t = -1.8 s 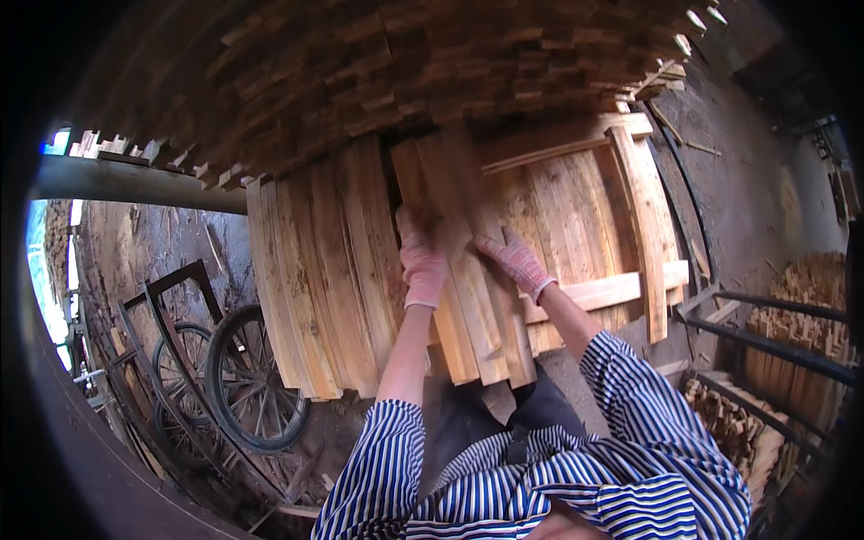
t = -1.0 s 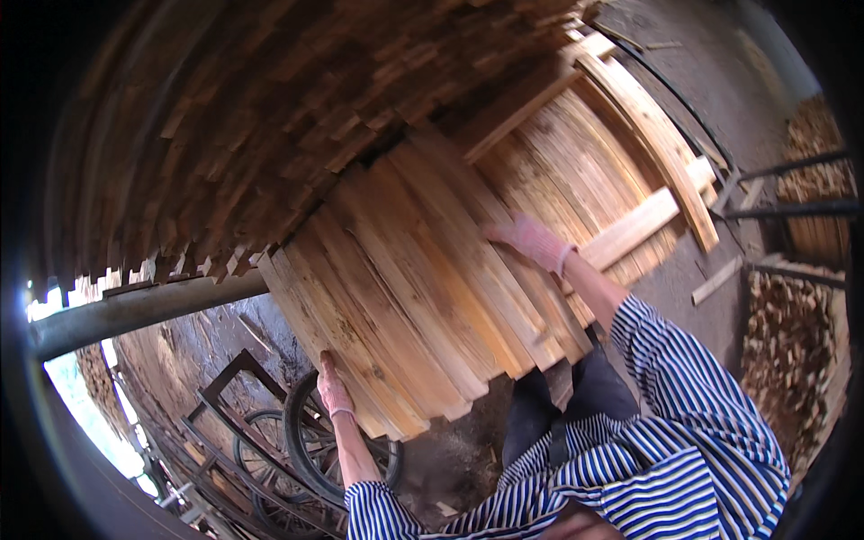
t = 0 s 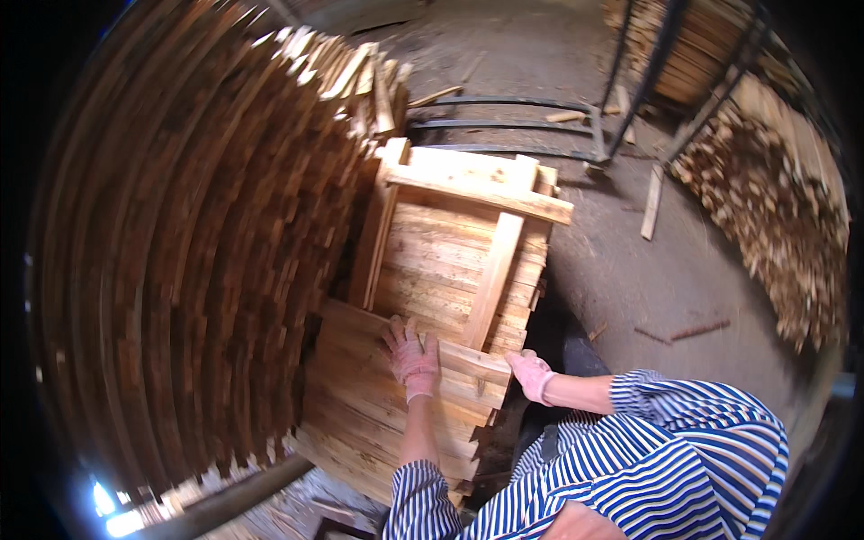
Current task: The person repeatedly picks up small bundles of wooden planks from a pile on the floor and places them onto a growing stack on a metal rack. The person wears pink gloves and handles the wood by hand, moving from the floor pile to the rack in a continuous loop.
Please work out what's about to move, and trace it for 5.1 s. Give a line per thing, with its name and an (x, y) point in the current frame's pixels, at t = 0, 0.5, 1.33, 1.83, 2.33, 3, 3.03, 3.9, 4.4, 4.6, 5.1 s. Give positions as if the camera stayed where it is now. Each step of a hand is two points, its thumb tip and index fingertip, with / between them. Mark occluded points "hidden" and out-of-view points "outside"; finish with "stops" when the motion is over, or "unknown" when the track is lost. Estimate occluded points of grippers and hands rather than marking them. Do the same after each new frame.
single wooden plank: (479, 193) (474, 204) (422, 314) (422, 314) hidden hidden hidden hidden hidden hidden hidden
narrow wooden slat: (435, 96) (435, 96) (435, 96) (435, 96) (435, 96) (435, 96) (435, 96) (444, 88) (395, 75) (387, 83) (397, 70)
left hand: (430, 332)/(410, 316) (417, 343)/(390, 336) (411, 343)/(385, 334) (471, 237)/(447, 260) (480, 225)/(467, 258) (455, 93)/(435, 90) (455, 93)/(436, 90) (445, 88)/(442, 98) (313, 102)/(321, 96) (320, 111)/(314, 135) (364, 89)/(355, 110)
right hand: (508, 352)/(518, 358) (468, 217)/(453, 191) (490, 253)/(474, 225) (613, 134)/(611, 122) (613, 107)/(615, 115) (587, 87)/(591, 95) (588, 88)/(592, 98) (487, 79)/(500, 91) (377, 74)/(390, 76) (365, 78)/(376, 88) (379, 66)/(380, 76)

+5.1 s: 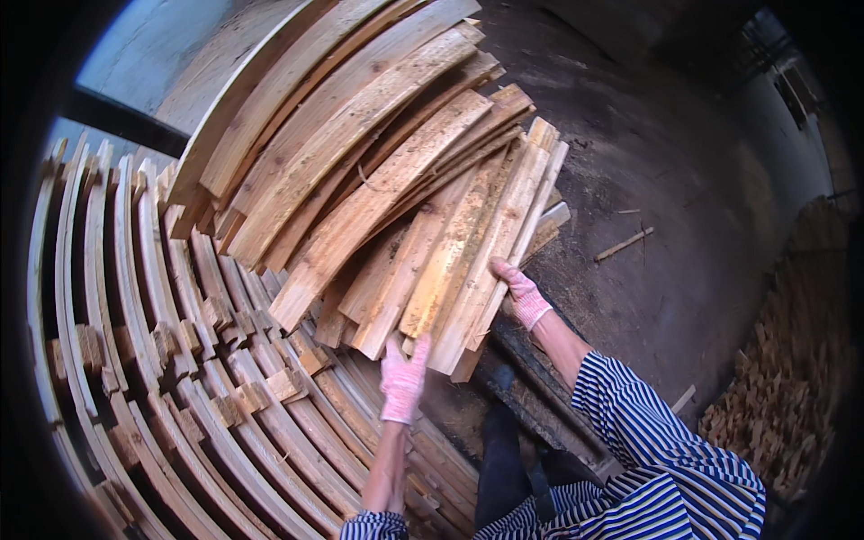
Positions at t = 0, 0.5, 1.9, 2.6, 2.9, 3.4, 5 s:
narrow wooden slat: (518, 246) (509, 277) hidden hidden hidden hidden hidden
bundle of wide wooden planks: (473, 250) (477, 271) (610, 431) outside outside outside outside
left hand: (429, 337)/(392, 331) (439, 335)/(418, 326) (585, 500)/(565, 466) outside outside outside outside
right hand: (495, 263)/(483, 258) (489, 301)/(476, 292) (604, 479)/(595, 457) outside outside outside outside

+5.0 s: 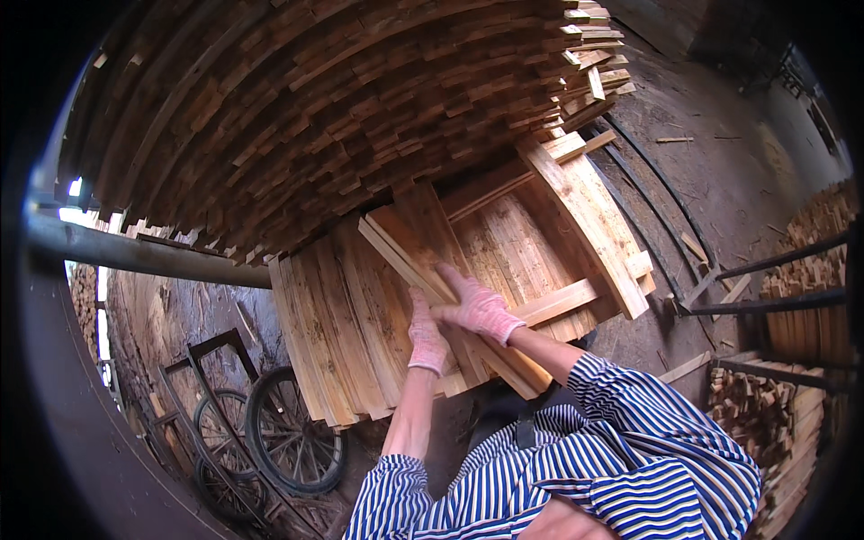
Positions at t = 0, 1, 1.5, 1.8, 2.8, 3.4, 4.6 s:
bundle of wide wooden planks: (452, 304) (430, 307) (437, 309) (436, 308) (496, 275) (498, 265) hidden
left hand: (419, 284)/(436, 288) (398, 288)/(414, 285) (412, 277)/(432, 279) (412, 278)/(433, 279) (509, 284)/(482, 250) (490, 271)/(451, 252) (586, 78)/(560, 80)
right hand: (438, 306)/(447, 264) (520, 207)/(514, 200) (562, 211)/(566, 196) (563, 222)/(569, 200) (518, 244)/(520, 220) (645, 272)/(647, 246) (620, 94)/(619, 90)

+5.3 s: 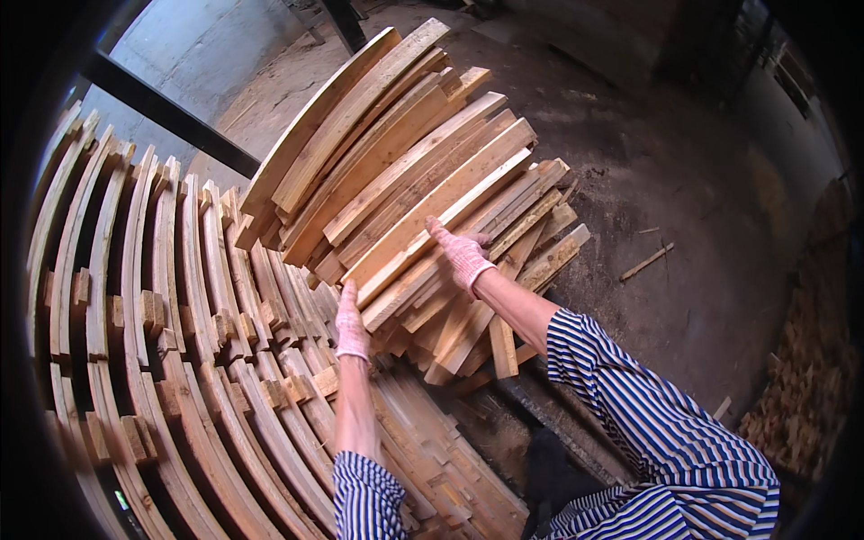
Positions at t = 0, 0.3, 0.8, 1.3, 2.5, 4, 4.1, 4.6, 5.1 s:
bundle of mixed wooden planks: (439, 229) (518, 252) (536, 260) (549, 345) outside outside outside stops
left hand: (351, 280)/(348, 284) (502, 379)/(479, 344) (518, 269)/(473, 237) (532, 383)/(517, 366) outside outside outside outside outside
right hand: (435, 224)/(479, 236) (519, 257)/(509, 257) (523, 274)/(514, 269) (553, 381)/(531, 363) outside outside outside outside outside

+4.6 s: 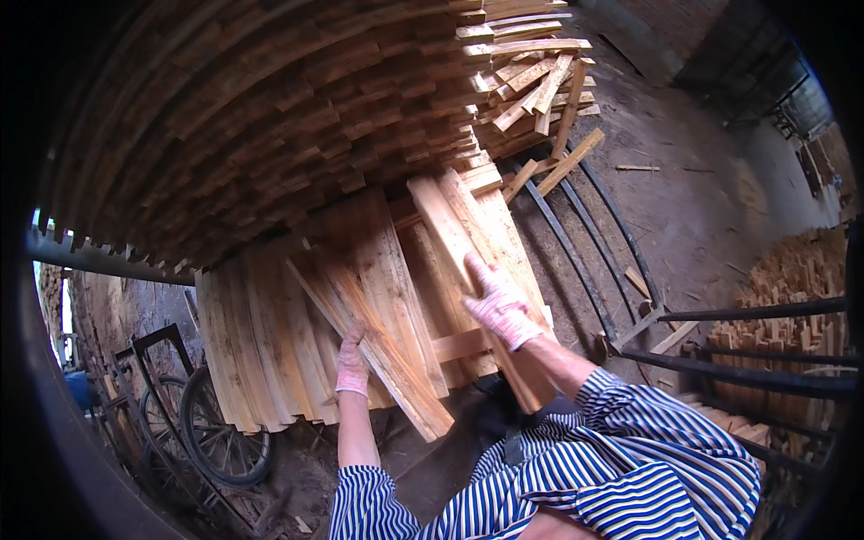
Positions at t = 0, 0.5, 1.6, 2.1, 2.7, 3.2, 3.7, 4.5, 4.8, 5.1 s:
bundle of mixed wooden planks: (371, 337) (371, 341) (367, 341) (367, 345) (396, 313) (450, 295) (468, 268) hidden hidden hidden
small bunch of wooden planks: (479, 290) (493, 262) (454, 281) (451, 274) (448, 272) hidden hidden hidden hidden hidden
pair of wooden planks: hidden hidden (550, 79) (550, 79) (550, 79) (550, 79) (550, 79) (550, 79) (543, 81) (578, 92)
left hand: (356, 329)/(363, 320) (357, 329)/(363, 320) (356, 323)/(363, 319) (349, 326)/(362, 318) (401, 289)/(425, 290) (432, 266)/(453, 267) (452, 293)/(417, 258) (555, 129)/(528, 104) (530, 115)/(514, 100) (577, 126)/(565, 128)
right hand: (467, 297)/(472, 258) (483, 275)/(488, 234) (443, 285)/(452, 242) (420, 271)/(441, 241) (452, 266)/(462, 240) (451, 337)/(474, 274) (473, 262)/(491, 239) (573, 231)/(579, 229) (592, 233)/(596, 233) (589, 150)/(577, 159)

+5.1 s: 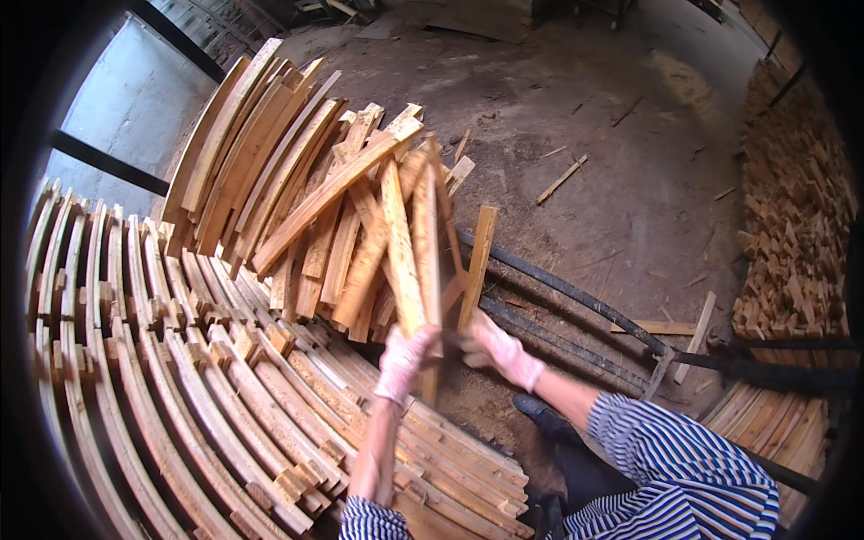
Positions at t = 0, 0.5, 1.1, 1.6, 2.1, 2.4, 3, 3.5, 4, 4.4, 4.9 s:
pair of wooden planks: (409, 256) (484, 453) outside outside (444, 536) (443, 533) (451, 525) (434, 525) (434, 525) hidden hidden
thin wooden slat: (429, 357) (429, 357) (429, 357) (429, 357) (429, 357) (429, 357) (429, 357) (429, 357) (429, 357) (429, 357) (461, 335)
orange-brown wooden slat: (425, 213) (425, 213) (425, 213) (425, 213) (425, 213) (425, 213) (425, 213) (425, 213) (425, 213) (425, 213) (446, 309)
left hand: (443, 322)/(431, 319) (538, 531)/(539, 508) outside outside outside/(522, 539) outside outside outside outside (441, 364)/(413, 362) (469, 337)/(451, 334)
right hand: (484, 329)/(480, 319) (485, 422)/(463, 412) outside/(457, 515) (443, 539)/(450, 505) (395, 524)/(409, 485) (398, 526)/(416, 490) (398, 514)/(410, 482) (534, 441)/(530, 455) (486, 397)/(494, 404) (458, 329)/(469, 326) (482, 365)/(489, 359)

